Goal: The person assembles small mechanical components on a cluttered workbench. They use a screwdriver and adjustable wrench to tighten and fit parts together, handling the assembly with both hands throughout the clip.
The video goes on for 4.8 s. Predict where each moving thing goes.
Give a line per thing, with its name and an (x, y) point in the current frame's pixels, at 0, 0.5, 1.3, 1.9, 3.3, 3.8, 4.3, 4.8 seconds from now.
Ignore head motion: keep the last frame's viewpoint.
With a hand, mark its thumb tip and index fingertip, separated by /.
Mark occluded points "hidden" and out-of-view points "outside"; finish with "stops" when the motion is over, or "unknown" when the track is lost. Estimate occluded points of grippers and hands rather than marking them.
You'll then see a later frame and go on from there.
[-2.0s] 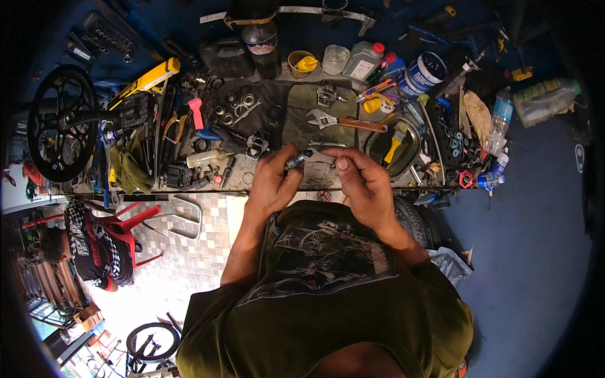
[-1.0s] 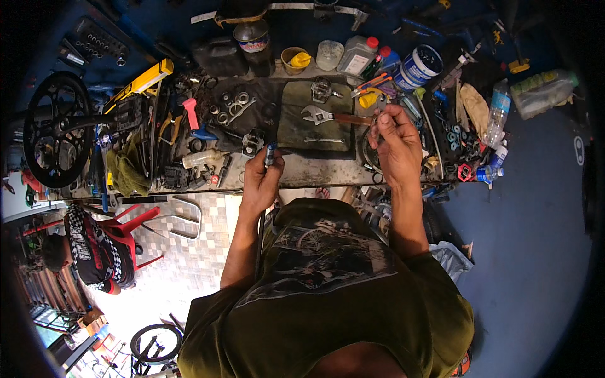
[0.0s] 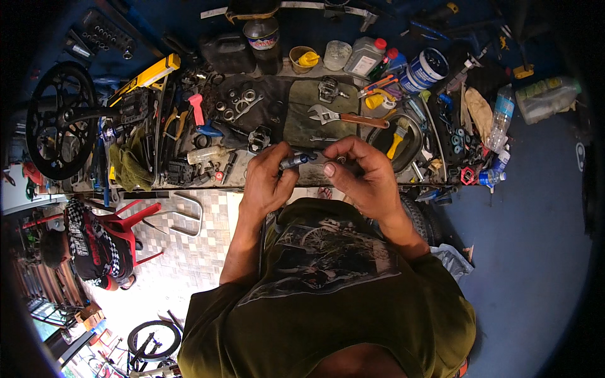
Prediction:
pedal spindle with blue-greased tip: (297, 161) (298, 162) (300, 165) (300, 168) (301, 168) (305, 173) (310, 176) (311, 174)
small silver open-end wrench: (326, 159) (315, 157) (318, 162) (319, 166) (331, 169) (325, 176) (330, 179) (333, 178)
left hand: (289, 166)/(287, 160) (290, 167)/(289, 160) (294, 170)/(292, 165) (295, 172)/(291, 167) (296, 173)/(292, 168) (309, 178)/(300, 171) stops
right hand: (327, 170)/(327, 158) (326, 163)/(321, 167) (326, 164)/(320, 169) (327, 167)/(322, 173) (321, 175)/(327, 170) (306, 185)/(339, 176) (312, 184)/(346, 180) (314, 181)/(350, 177)

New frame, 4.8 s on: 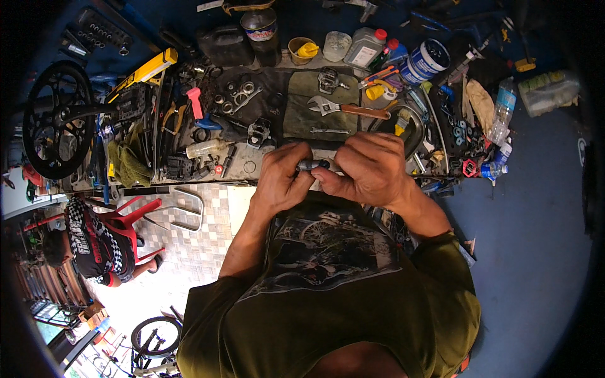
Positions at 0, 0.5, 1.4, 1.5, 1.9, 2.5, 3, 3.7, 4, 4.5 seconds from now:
pedal spindle with blue-greased tip: (312, 165) (320, 179) (308, 170) (306, 169) (292, 162) (284, 150) (295, 157) (299, 153) (301, 154) (343, 114)
small silver open-end wrench: (335, 169) (337, 179) (333, 166) (331, 166) (318, 153) (321, 135) hidden hidden hidden (330, 144)
left hand: (308, 170)/(304, 162) (332, 183)/(323, 172) (306, 176)/(304, 170) (306, 175)/(305, 170) (298, 165)/(298, 163) (293, 163)/(295, 168) (304, 166)/(309, 173) (306, 164)/(308, 170) (307, 164)/(310, 159) (308, 139)/(303, 125)
right hand: (315, 173)/(351, 168) (319, 188)/(355, 168) (332, 179)/(336, 162) (332, 178)/(335, 161) (328, 162)/(332, 148) (316, 143)/(310, 130) (298, 165)/(290, 147) (300, 163)/(293, 145) (305, 164)/(298, 146) (336, 129)/(336, 115)

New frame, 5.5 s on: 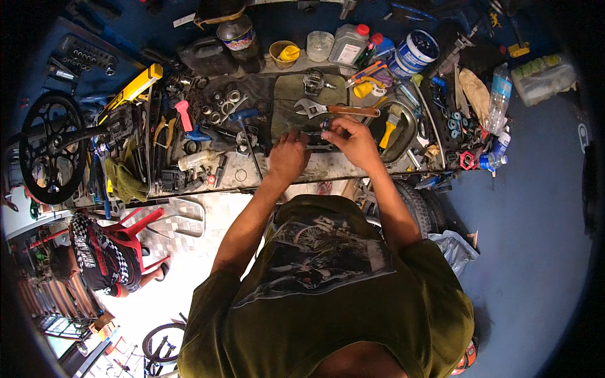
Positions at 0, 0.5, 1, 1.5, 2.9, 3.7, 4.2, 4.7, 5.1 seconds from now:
pedal spindle with blue-greased tip: (326, 126) (324, 127) (311, 128) (298, 130) (292, 143) (292, 144) (296, 144) (296, 145) hidden
adjustable wrench with orange handle: (334, 110) (334, 110) (334, 110) (334, 110) (334, 110) (302, 111) (289, 138) stops
small silver open-end wrench: (320, 147) (315, 148) (292, 149) (283, 143) (284, 148) (285, 149) (287, 150) (287, 150) hidden
left hand: (305, 152)/(302, 141) (305, 152)/(304, 148) (283, 160)/(285, 153) (279, 155)/(280, 148) (283, 152)/(284, 150) (287, 151)/(287, 150) stops
right hand: (326, 136)/(330, 128) (323, 138)/(329, 132) (313, 136)/(318, 126) (301, 140)/(304, 127) (297, 149)/(299, 136) (321, 116)/(324, 105) (315, 138)/(321, 132) (312, 143)/(321, 138) (312, 144)/(320, 142)

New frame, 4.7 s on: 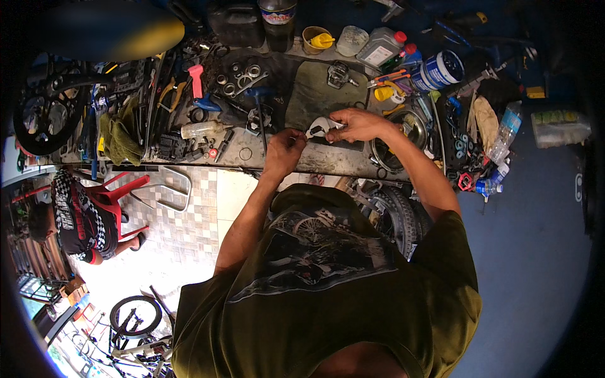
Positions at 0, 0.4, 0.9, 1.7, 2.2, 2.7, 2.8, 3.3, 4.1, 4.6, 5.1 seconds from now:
adjustable wrench with orange handle: (337, 126) (334, 128) (332, 131) (333, 134) (338, 143) (346, 153) (346, 153) (342, 162) (333, 158) (334, 162) (364, 111)
right hand: (328, 135)/(335, 131) (327, 136)/(333, 136) (328, 138)/(333, 138) (325, 140)/(326, 137) (330, 141)/(326, 141) (326, 145)/(323, 143) (327, 145)/(322, 143) (322, 152)/(322, 150) (318, 151)/(316, 150) (317, 149)/(316, 151) (345, 109)/(340, 96)

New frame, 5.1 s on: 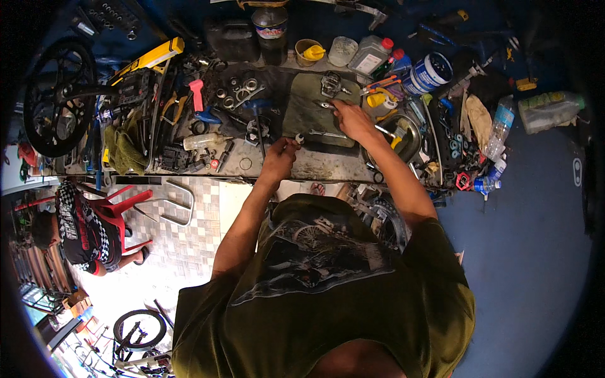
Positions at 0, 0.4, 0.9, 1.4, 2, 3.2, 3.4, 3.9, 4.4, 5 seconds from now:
pedal spindle with blue-greased tip: (300, 139) (294, 137) (296, 122) (307, 116) (306, 120) (309, 126) (305, 124) (302, 124) (306, 129) (317, 132)
left hand: (295, 146)/(297, 148) (287, 141)/(290, 146) (280, 125)/(285, 134) (291, 121)/(291, 120) (279, 124)/(282, 119) (295, 120)/(309, 113) (294, 119)/(306, 113) (298, 126)/(300, 120) (300, 124)/(300, 115) (309, 124)/(308, 118)
right hand: (339, 117)/(334, 105) (309, 135)/(306, 120) (302, 132)/(306, 122) (312, 125)/(314, 118) (324, 123)/(321, 133) (325, 125)/(309, 123) (323, 132)/(305, 139) (320, 133)/(307, 143) (323, 130)/(306, 147) (329, 132)/(319, 142)

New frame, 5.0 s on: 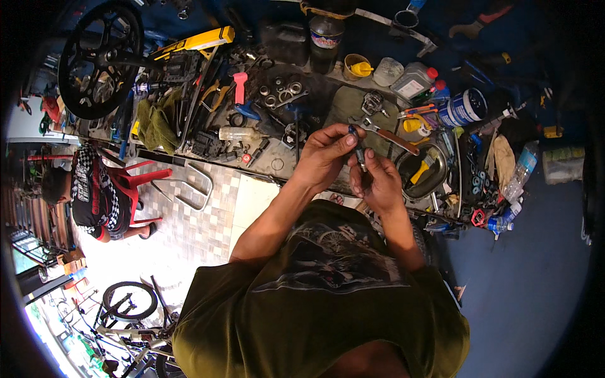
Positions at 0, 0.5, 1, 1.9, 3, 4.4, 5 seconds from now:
pedal spindle with blue-greased tip: (357, 148) (371, 138) (359, 146) (343, 132) (350, 134) (324, 124) (314, 128)
adjustable wrench with orange handle: (386, 134) (386, 134) (386, 134) (386, 134) (386, 134) hidden (378, 121)
black and silver clipless pedal body: (291, 135) (290, 136) (296, 129) (298, 120) (320, 120) (290, 114) (294, 126)
left hand: (352, 140)/(351, 134) (286, 136)/(278, 121) (299, 139)/(291, 123) (287, 113)/(288, 99) (332, 126)/(328, 111) (301, 117)/(295, 102) (290, 105)/(299, 110)
right hand: (367, 151)/(357, 158) (377, 150)/(371, 153) (366, 157)/(366, 157) (351, 147)/(361, 134) (352, 143)/(360, 131) (350, 126)/(350, 116) (370, 122)/(379, 110)

